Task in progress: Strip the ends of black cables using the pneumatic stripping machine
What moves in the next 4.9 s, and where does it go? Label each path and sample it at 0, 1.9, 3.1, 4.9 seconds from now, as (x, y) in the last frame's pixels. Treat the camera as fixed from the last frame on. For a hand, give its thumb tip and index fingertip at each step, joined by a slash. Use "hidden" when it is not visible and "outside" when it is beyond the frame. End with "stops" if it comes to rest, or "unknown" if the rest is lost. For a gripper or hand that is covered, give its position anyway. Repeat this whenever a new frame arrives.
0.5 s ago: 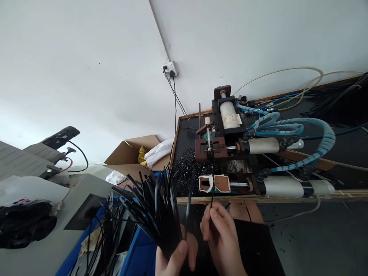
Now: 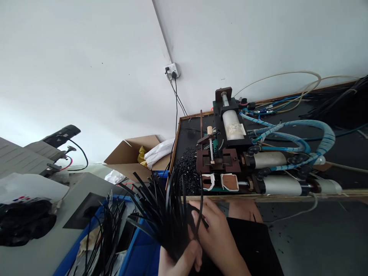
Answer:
bundle of black cables: hidden (164, 218) (166, 211) (173, 214)
single black cable: hidden (198, 210) (216, 201) hidden
right hand: (197, 215)/(187, 207) (194, 214)/(187, 214) (217, 202)/(210, 212) (203, 218)/(195, 221)

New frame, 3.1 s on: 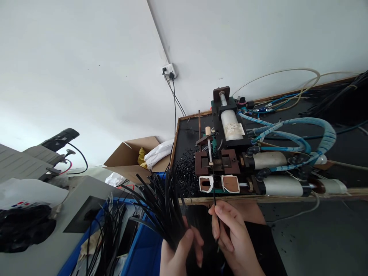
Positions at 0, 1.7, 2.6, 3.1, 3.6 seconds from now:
bundle of black cables: (164, 215) (172, 217) (166, 214) (167, 217) (168, 221)
single black cable: hidden (201, 213) (214, 203) (213, 204) hidden
left hand: (193, 226)/(192, 231) (200, 239)/(201, 246) (190, 227)/(201, 237) (190, 231)/(197, 241) (192, 238)/(201, 267)
right hand: (216, 205)/(209, 215) (202, 222)/(194, 224) (214, 204)/(212, 211) (213, 202)/(208, 208) (194, 221)/(189, 209)

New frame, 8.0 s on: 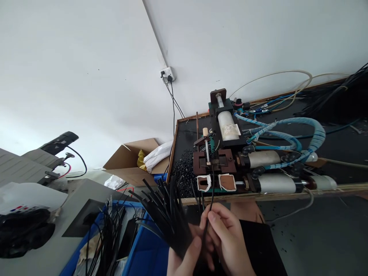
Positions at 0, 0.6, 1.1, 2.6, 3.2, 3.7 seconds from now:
bundle of black cables: (171, 221) (165, 216) (164, 216) hidden (168, 216) (174, 213)
left hand: (200, 233)/(202, 234) (190, 224)/(194, 235) (185, 226)/(191, 234) unknown
right hand: (208, 210)/(203, 222) (210, 205)/(205, 215) (209, 205)/(205, 215) (194, 223)/(187, 226) (214, 205)/(209, 222) (213, 200)/(207, 210)

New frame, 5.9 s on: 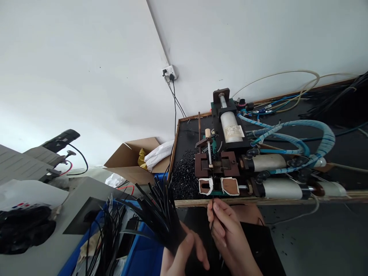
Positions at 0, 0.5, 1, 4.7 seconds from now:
right hand: (212, 203)/(210, 211) (213, 202)/(207, 209) (216, 201)/(212, 209) (211, 212)/(208, 225)

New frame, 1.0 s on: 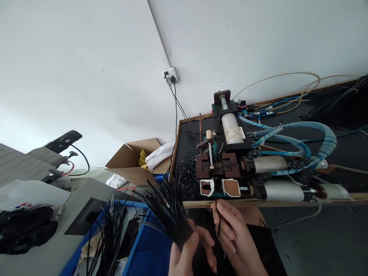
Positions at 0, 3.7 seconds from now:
right hand: (217, 203)/(213, 210) (212, 213)/(209, 226)

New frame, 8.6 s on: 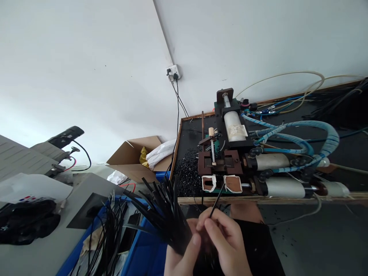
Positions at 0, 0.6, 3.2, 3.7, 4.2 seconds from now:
bundle of black cables: (169, 221) (173, 208) (165, 224) (167, 220) (169, 216)
single black cable: (214, 207) (221, 201) hidden hidden hidden
single black cable: hidden hidden (186, 207) (200, 211) (219, 205)
left hand: (197, 229)/(198, 230) (193, 218)/(197, 217) (188, 236)/(191, 244) unknown
right hand: (207, 216)/(200, 230) (220, 200)/(219, 210) (217, 201)/(213, 223) (197, 216)/(188, 214) (219, 200)/(217, 217)

